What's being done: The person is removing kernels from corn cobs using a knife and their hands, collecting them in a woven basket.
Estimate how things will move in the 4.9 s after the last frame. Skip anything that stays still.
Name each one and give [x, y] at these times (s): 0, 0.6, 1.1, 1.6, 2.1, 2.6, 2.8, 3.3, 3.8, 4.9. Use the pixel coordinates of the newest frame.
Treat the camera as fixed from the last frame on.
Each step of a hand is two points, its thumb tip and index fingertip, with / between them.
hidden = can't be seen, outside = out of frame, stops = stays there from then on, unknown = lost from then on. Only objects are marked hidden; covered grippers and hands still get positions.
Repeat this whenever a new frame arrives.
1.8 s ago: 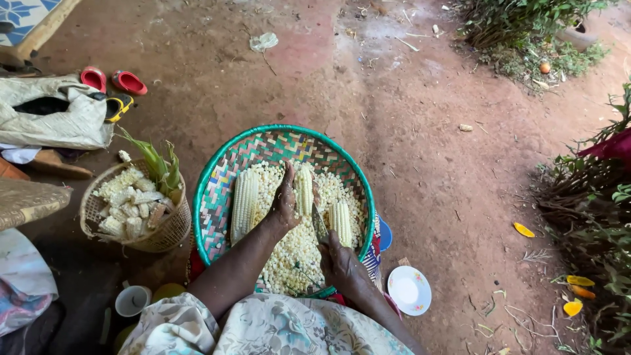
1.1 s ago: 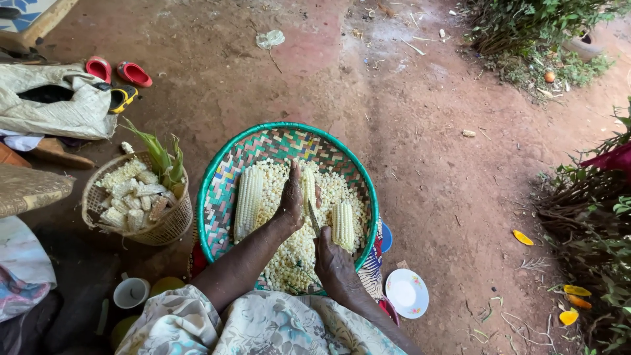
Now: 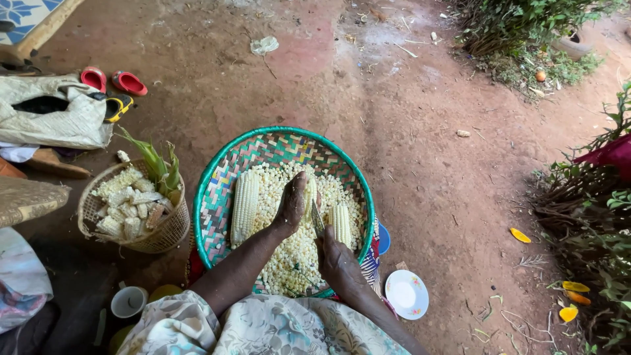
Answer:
left hand: [300, 178]/[306, 172] [302, 171]/[320, 198] [302, 202]/[307, 179] [308, 178]/[319, 187] [302, 200]/[306, 177] [303, 203]/[307, 179] [303, 191]/[307, 179] [299, 185]/[313, 200] [304, 177]/[320, 196] [306, 176]/[317, 197]
right hand: [316, 245]/[322, 229] [318, 244]/[323, 227] [318, 249]/[330, 223] [324, 244]/[326, 229] [324, 250]/[331, 225] [323, 245]/[329, 248] [325, 249]/[328, 232] [321, 248]/[314, 243] [322, 252]/[326, 236] [314, 251]/[324, 227]

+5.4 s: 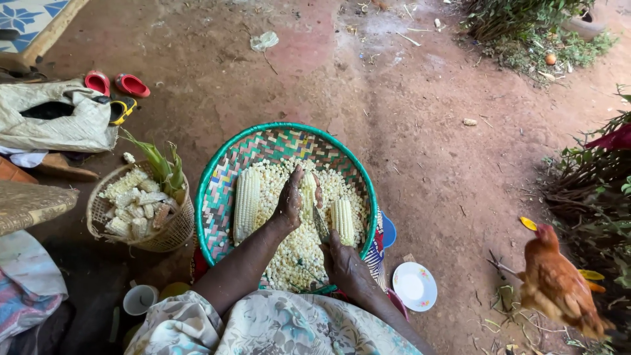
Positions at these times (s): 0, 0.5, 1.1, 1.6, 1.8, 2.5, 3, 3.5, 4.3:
left hand: [301, 168]/[318, 184] [294, 175]/[300, 170] [297, 167]/[316, 183] [293, 165]/[313, 184] [291, 168]/[312, 188] [296, 172]/[316, 188] [301, 170]/[323, 190] [302, 170]/[320, 196] [295, 166]/[318, 188]
right hand: [322, 250]/[324, 241] [315, 242]/[320, 246] [322, 246]/[323, 226] [315, 249]/[329, 223] [312, 247]/[317, 232] [317, 250]/[320, 232] [321, 244]/[326, 244] [320, 245]/[325, 226] [315, 245]/[317, 236]

